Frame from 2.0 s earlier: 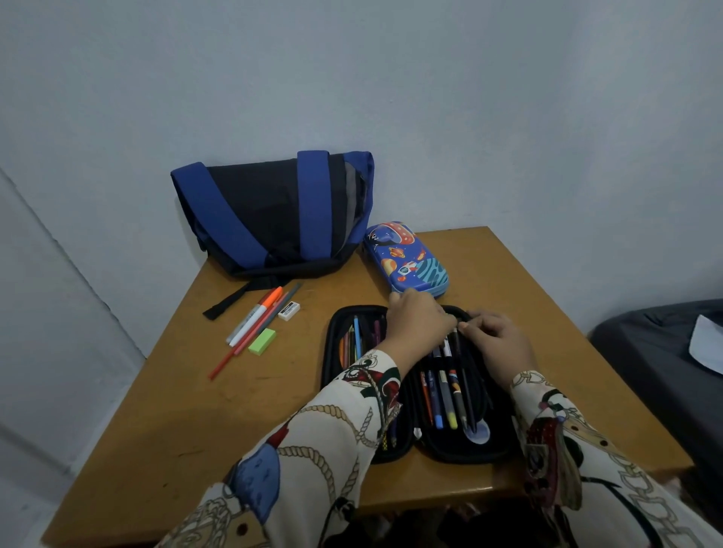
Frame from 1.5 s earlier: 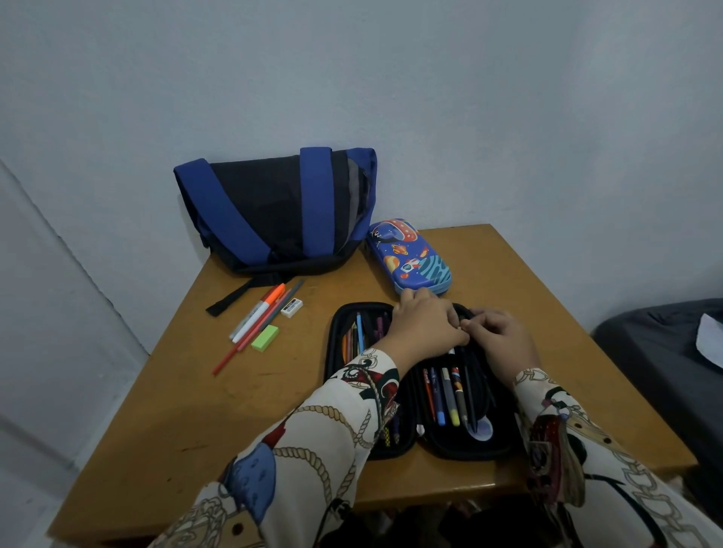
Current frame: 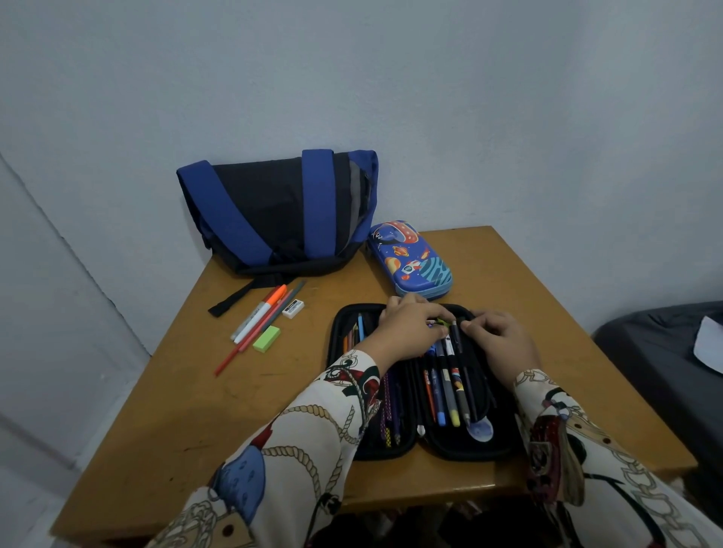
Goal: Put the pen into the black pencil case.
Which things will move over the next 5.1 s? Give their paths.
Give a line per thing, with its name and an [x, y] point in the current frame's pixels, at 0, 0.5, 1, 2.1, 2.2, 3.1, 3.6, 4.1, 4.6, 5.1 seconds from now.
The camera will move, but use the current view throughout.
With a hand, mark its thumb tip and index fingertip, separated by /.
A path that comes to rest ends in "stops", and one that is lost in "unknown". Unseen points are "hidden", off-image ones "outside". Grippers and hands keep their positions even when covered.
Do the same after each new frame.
orange-capped white highlighter: [262, 314] [262, 314] [262, 309] [405, 275] [414, 279] [435, 310] [436, 314] [438, 320] [438, 328] [440, 336]
left hand: [447, 322]/[453, 313] [291, 291]/[296, 275] [274, 311]/[265, 303] [409, 280]/[386, 228] [413, 282]/[395, 234] [436, 301]/[428, 289] [435, 303]/[430, 294] [434, 307]/[438, 308] [440, 324]/[432, 320] [448, 344]/[440, 327]

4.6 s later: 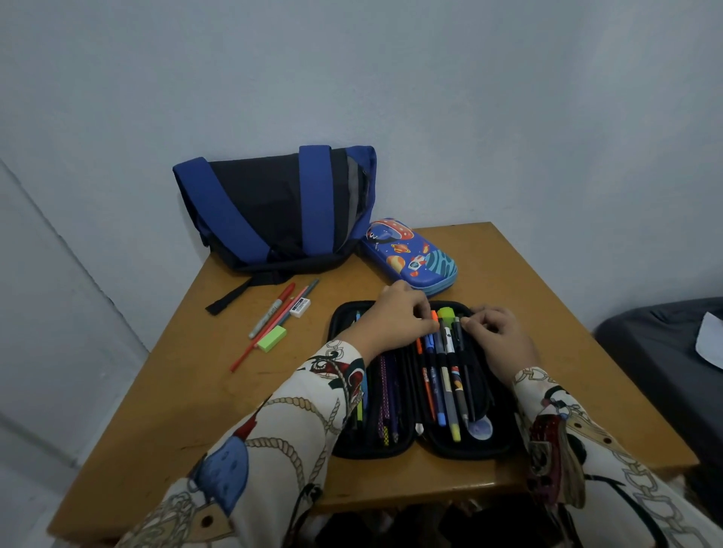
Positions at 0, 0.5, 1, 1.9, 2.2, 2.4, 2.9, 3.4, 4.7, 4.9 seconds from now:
red-capped gray marker: [272, 311] [272, 311] [272, 311] [272, 311] [272, 311] [272, 311] [272, 311] [272, 311] [404, 279] [413, 291]
left hand: [438, 322]/[430, 317] [446, 341]/[439, 325] [446, 345]/[437, 329] [446, 344]/[430, 328] [444, 338]/[436, 327] [442, 334]/[437, 322] [441, 331]/[434, 322] [342, 273]/[347, 265] [410, 272]/[393, 237] [413, 278]/[405, 251]

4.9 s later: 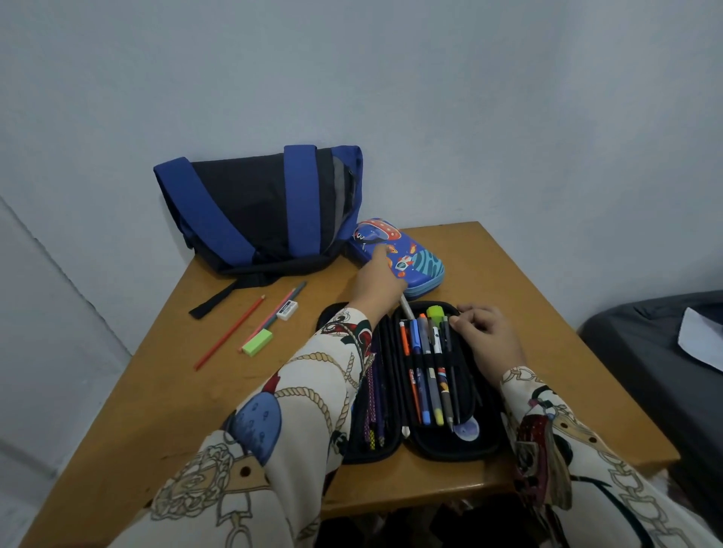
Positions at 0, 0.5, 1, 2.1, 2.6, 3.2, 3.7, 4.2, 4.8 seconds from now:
red-capped gray marker: [400, 292] [396, 289] [396, 289] [403, 290] [411, 315] hidden hidden hidden hidden
white eraser: [287, 310] [287, 310] [287, 310] [287, 310] [287, 310] [287, 310] [302, 310] [411, 301] hidden
left hand: [400, 278]/[392, 251] [266, 295]/[258, 283] [349, 267]/[350, 262] [410, 305]/[404, 284] [408, 304]/[415, 306] [363, 290]/[370, 281] [294, 306]/[293, 299] [410, 305]/[415, 293] [409, 306]/[427, 304]

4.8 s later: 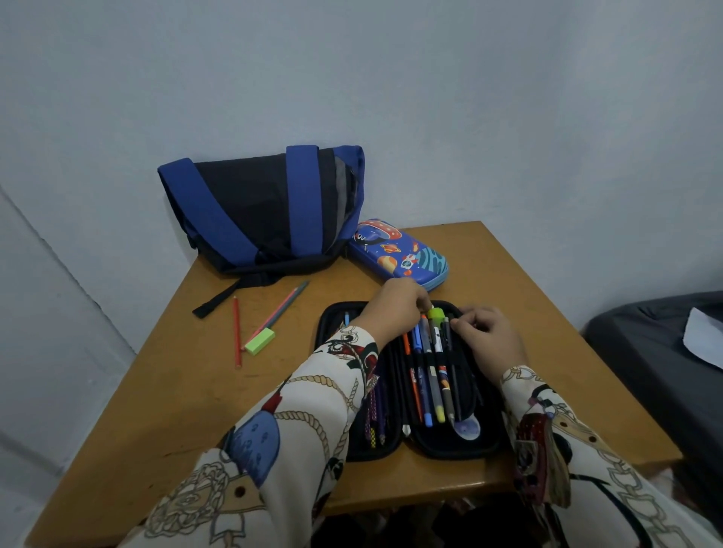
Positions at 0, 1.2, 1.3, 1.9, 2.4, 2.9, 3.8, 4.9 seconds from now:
green eraser: [260, 340] [260, 340] [260, 340] [268, 339] [275, 339] [390, 366] [460, 442] [452, 438]
left hand: [410, 305]/[428, 303] [409, 305]/[418, 304] [408, 303]/[416, 303] [283, 316]/[284, 300] [275, 338]/[272, 326] [408, 369]/[411, 346] [458, 423]/[468, 418] [344, 364]/[328, 364]
right hand: [450, 321]/[451, 330] [449, 319]/[448, 323] [448, 318]/[449, 324] [457, 321]/[450, 326] [456, 320]/[448, 325] [455, 320]/[449, 325] [457, 321]/[448, 326] [458, 299]/[453, 307]

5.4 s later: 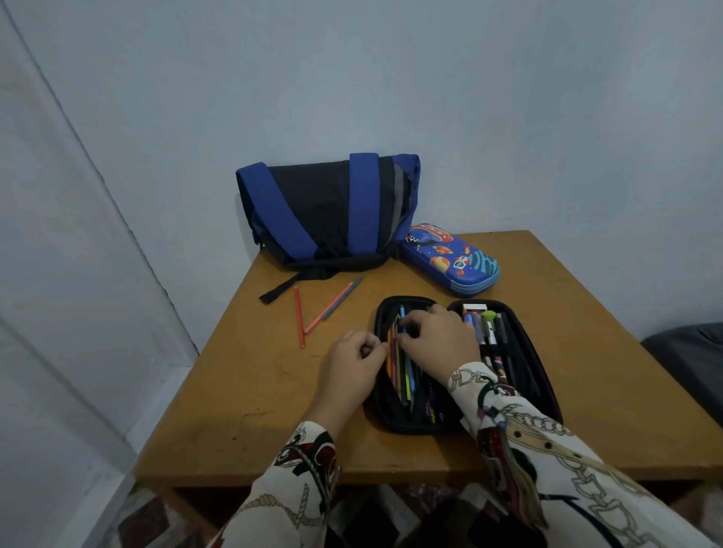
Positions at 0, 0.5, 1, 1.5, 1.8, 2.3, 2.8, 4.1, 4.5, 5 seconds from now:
gray pencil: [342, 298] [342, 298] [342, 298] [350, 291] [348, 301] [395, 344] hidden hidden hidden hidden
pink pencil: [329, 307] [329, 307] [329, 307] [329, 307] [329, 307] [329, 307] [329, 307] [409, 355] [406, 350] [407, 348]
left hand: [385, 343]/[379, 357] [391, 341]/[390, 351] [381, 333]/[383, 350] [335, 317]/[339, 294] [339, 318]/[339, 316] [398, 343]/[398, 349] [414, 355]/[418, 365] [408, 344]/[410, 339] [399, 334]/[396, 333] [408, 334]/[392, 333]
right hand: [399, 326]/[401, 316] [392, 341]/[395, 329] [418, 336]/[414, 325] [418, 334]/[414, 322] [418, 334]/[414, 322] [418, 332]/[417, 318] stops

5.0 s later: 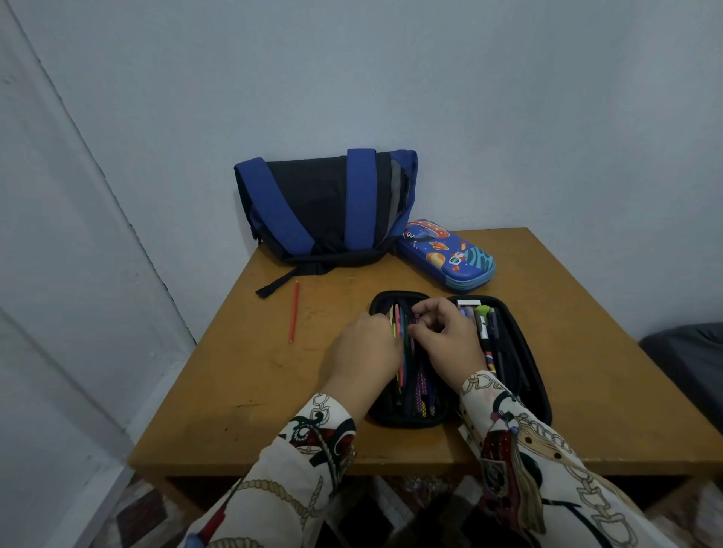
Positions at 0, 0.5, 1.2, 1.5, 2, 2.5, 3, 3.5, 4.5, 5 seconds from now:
pink pencil: [399, 342] [396, 347] [393, 353] [391, 355] [391, 350] [391, 349] [390, 360] [390, 360] hidden hidden
red pencil: [295, 313] [295, 313] [295, 313] [295, 313] [295, 313] [295, 313] [295, 313] [304, 306] [397, 355] [398, 354]
left hand: [401, 328]/[386, 327] [398, 342]/[404, 315] [385, 367]/[396, 349] [394, 351]/[393, 354] [400, 394]/[396, 371] [398, 352]/[383, 356] [370, 324]/[371, 318] [301, 326]/[307, 328] [398, 337]/[401, 314] [397, 334]/[398, 309]

